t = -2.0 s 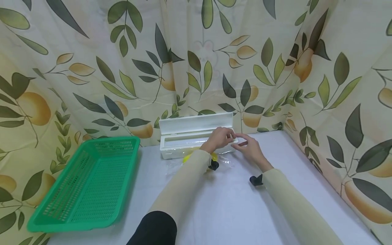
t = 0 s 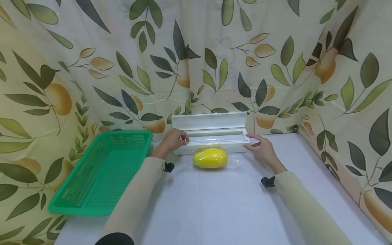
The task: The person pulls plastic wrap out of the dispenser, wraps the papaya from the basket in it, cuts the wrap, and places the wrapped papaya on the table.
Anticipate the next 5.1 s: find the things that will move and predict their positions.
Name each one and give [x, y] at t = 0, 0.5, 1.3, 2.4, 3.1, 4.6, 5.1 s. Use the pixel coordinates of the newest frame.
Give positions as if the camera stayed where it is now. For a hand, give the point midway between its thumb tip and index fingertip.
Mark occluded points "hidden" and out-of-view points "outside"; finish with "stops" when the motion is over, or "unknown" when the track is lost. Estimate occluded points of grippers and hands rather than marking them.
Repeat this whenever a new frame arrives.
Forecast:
yellow papaya: [211, 159] [211, 159] [211, 159] [211, 165] [211, 168] [213, 172] [214, 173]
clear plastic wrap sheet: [211, 154] [211, 154] [211, 154] [211, 157] [212, 162] [214, 172] [214, 173]
left hand: [194, 142] [184, 142] [187, 144] [184, 146] [184, 149] [186, 180] [187, 177]
right hand: [251, 139] [252, 139] [250, 139] [250, 145] [251, 150] [258, 169] [254, 173]

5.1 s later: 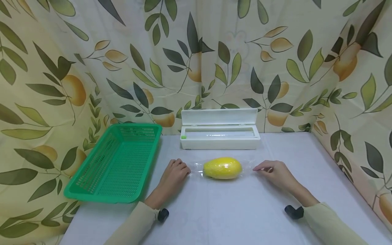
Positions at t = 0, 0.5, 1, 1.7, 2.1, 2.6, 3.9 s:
yellow papaya: [223, 168] [223, 167] [222, 162] [223, 164] [224, 164] [225, 168] [223, 178]
clear plastic wrap sheet: [222, 168] [223, 167] [222, 162] [223, 164] [224, 164] [228, 171] [224, 183]
left hand: [195, 172] [196, 171] [198, 167] [222, 160] [227, 162] [226, 164] [224, 179]
right hand: [263, 170] [262, 171] [265, 169] [246, 152] [232, 153] [235, 160] [237, 179]

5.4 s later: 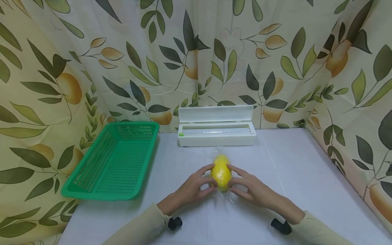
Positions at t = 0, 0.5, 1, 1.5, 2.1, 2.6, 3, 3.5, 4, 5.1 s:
left hand: [223, 188] [221, 181] [221, 177] [225, 176] [224, 173] [224, 171] [223, 175] [223, 174] stops
right hand: [236, 190] [233, 190] [231, 174] [232, 172] [233, 171] [235, 172] [234, 179] [234, 176] [234, 174] [227, 173]

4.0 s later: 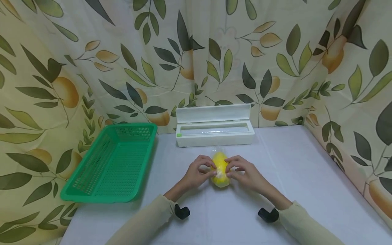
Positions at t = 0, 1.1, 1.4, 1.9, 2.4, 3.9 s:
right hand: [233, 174] [226, 172] [226, 173] [231, 165] [230, 165] [227, 165]

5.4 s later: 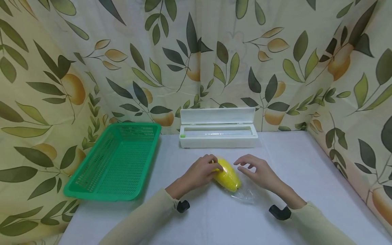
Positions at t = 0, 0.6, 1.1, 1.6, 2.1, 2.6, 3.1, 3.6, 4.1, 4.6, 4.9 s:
yellow papaya: [226, 175] [221, 174] [221, 171] stops
clear plastic wrap sheet: [230, 180] [223, 180] [221, 178] [221, 174] [222, 172] stops
left hand: [226, 172] [224, 177] [223, 186] [227, 186] [227, 178] [226, 171] [227, 175] [226, 179] [224, 179] [226, 178] [226, 177]
right hand: [243, 167] [240, 187] [234, 193] [234, 185] [234, 179] [231, 172] [231, 176] [232, 177] [232, 180] [233, 177] [233, 176]

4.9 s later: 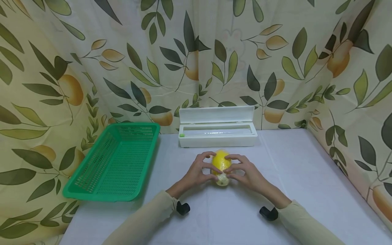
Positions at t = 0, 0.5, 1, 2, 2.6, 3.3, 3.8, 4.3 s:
left hand: [226, 176] [226, 170] [225, 170] [224, 166] [223, 166] [226, 162] stops
right hand: [233, 175] [231, 174] [230, 175] [230, 174] [229, 174] [229, 165] stops

